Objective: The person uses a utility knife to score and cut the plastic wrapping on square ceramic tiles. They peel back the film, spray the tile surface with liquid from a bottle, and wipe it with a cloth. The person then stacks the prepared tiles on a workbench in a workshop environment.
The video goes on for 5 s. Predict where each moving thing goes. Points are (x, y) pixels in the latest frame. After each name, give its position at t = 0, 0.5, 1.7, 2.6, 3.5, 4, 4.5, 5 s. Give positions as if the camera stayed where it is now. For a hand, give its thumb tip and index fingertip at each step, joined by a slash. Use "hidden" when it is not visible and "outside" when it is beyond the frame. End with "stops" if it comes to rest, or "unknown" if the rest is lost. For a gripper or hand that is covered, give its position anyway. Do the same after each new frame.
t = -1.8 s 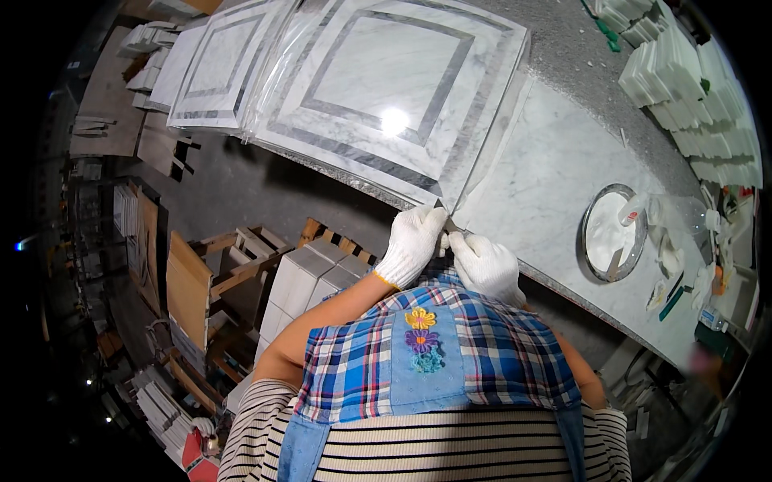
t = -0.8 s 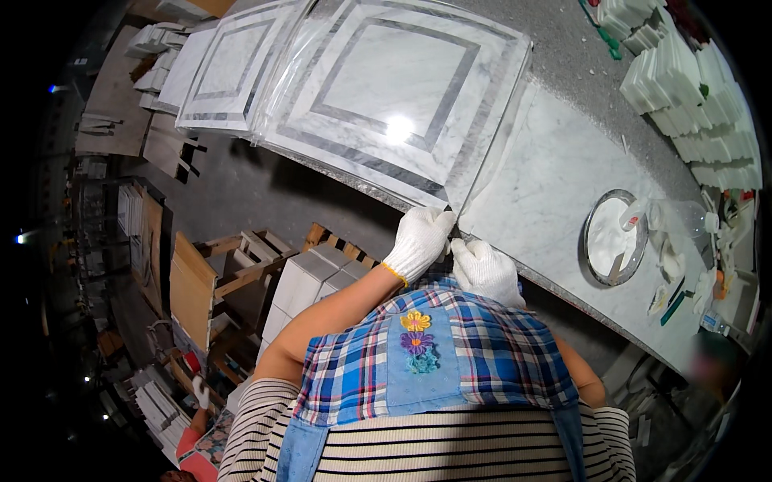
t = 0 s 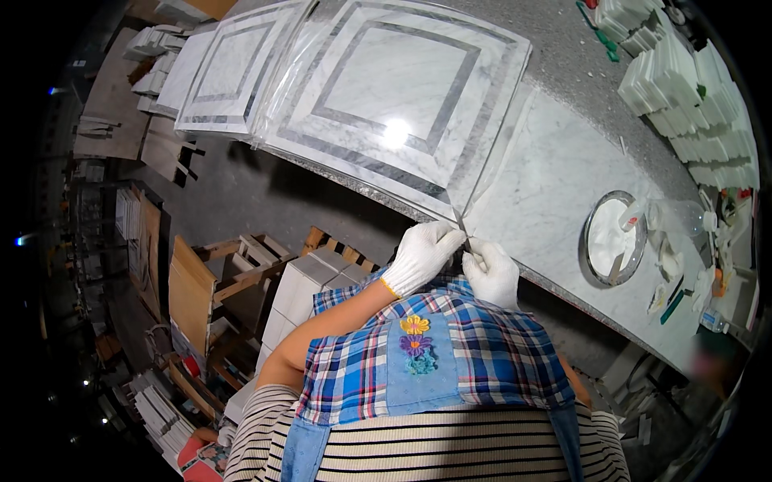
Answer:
metal utility knife blade: (463, 231) (467, 219) (473, 206) (468, 222) (461, 222) hidden hidden hidden
left hand: (461, 232)/(455, 245) (455, 236)/(449, 245) (447, 236)/(443, 237) (461, 264)/(458, 264) (465, 220)/(459, 253) stops
right hand: (466, 259)/(469, 240) (477, 242)/(476, 226) (474, 230)/(479, 202) (474, 247)/(476, 218) (465, 256)/(468, 230) stops

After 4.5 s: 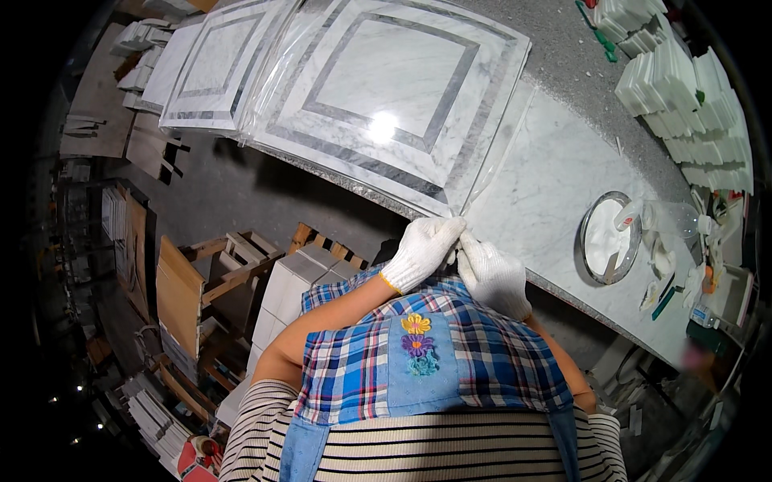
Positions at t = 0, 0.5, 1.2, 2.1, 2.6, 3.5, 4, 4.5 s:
metal utility knife blade: hidden hidden hidden (448, 224) (438, 234) (441, 193) (522, 222) (523, 219)
left hand: (460, 220)/(456, 250) (459, 220)/(456, 247) (461, 221)/(459, 246) (409, 201)/(430, 256) (402, 210)/(431, 268) (353, 225)/(408, 275) (399, 236)/(405, 236) (469, 282)/(470, 264)
right hand: (462, 257)/(464, 231) (460, 257)/(459, 232) (459, 257)/(456, 233) (462, 254)/(455, 245) (455, 251)/(453, 243) (434, 260)/(427, 236) (504, 249)/(508, 250) (510, 253)/(508, 239)

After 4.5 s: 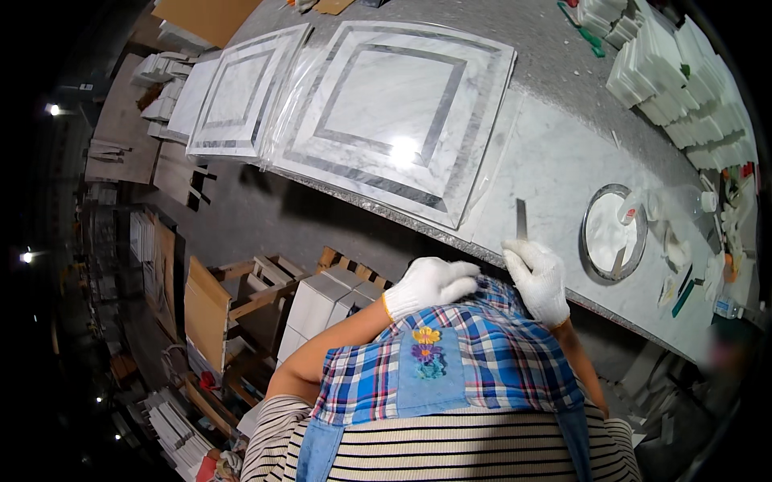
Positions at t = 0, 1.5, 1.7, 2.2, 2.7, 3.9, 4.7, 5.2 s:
metal utility knife blade: (521, 221) (450, 234) (470, 208) (464, 195) (461, 198) stops
left hand: (472, 285)/(475, 269) (420, 217)/(424, 229) (407, 217)/(411, 234) (430, 212)/(429, 237) (429, 215)/(427, 239) stops
right hand: (511, 255)/(508, 242) (467, 241)/(463, 229) (483, 197)/(476, 191) (479, 189)/(462, 187) (476, 192)/(458, 190) (473, 191)/(457, 192) (474, 193)/(459, 195) (475, 192)/(452, 198)

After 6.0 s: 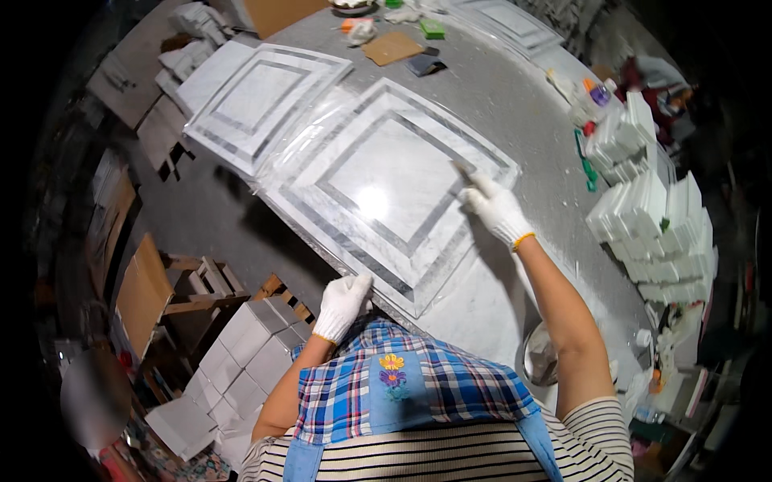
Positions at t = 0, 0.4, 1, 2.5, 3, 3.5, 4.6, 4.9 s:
metal utility knife blade: (462, 172) (507, 146) (512, 153) (534, 236) (537, 238) (539, 233) (544, 221) (546, 218)
left hand: (372, 275)/(371, 296) (352, 247)/(340, 264) (347, 253)/(340, 264) (500, 180)/(497, 143) (420, 119)/(407, 86) (398, 157)/(385, 119) (359, 285)/(383, 244) (317, 259)/(327, 215)
right hand: (468, 191)/(466, 183) (507, 154)/(512, 151) (514, 161)/(519, 159) (529, 239)/(532, 237) (533, 243)/(538, 241) (534, 237)/(540, 235) (546, 226)/(558, 228) (539, 225)/(549, 219)

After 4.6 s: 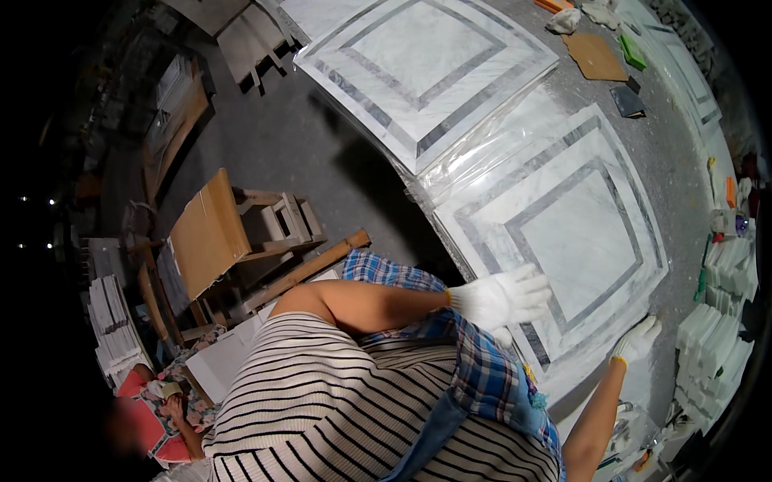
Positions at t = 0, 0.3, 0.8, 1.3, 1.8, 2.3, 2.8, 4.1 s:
metal utility knife blade: (656, 314) (658, 312) (621, 331) (586, 362) (583, 362) (588, 374) (575, 346) (570, 376)
left hand: (505, 342)/(541, 308) (474, 306)/(504, 266) (442, 267)/(451, 227) (466, 312)/(485, 283) (464, 322)/(479, 298) (487, 336)/(507, 308) (531, 351)/(546, 334) (528, 383)/(548, 370)
right hand: (653, 317)/(658, 317) (651, 318)/(659, 312) (613, 343)/(617, 339) (576, 372)/(584, 367) (574, 375)/(580, 371) (577, 385)/(580, 382) (580, 357)/(579, 347) (560, 391)/(574, 382)

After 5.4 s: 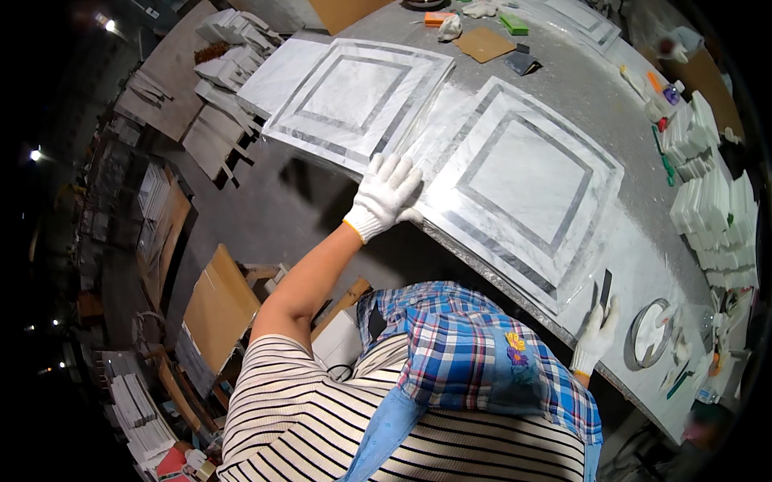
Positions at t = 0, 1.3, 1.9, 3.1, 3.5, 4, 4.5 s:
metal utility knife blade: (606, 289) (589, 224) (602, 283) hidden hidden hidden hidden
left hand: (420, 220)/(418, 170) (430, 198)/(412, 181) (431, 204)/(415, 185) (455, 249)/(446, 228) (449, 240)/(439, 219) (425, 214)/(406, 183) (428, 220)/(417, 194)
right hand: (599, 307)/(613, 296) (589, 242)/(594, 243) (600, 299)/(599, 297) (645, 342)/(650, 339) (648, 342)/(661, 339) (570, 293)/(584, 284) (557, 277)/(576, 267)

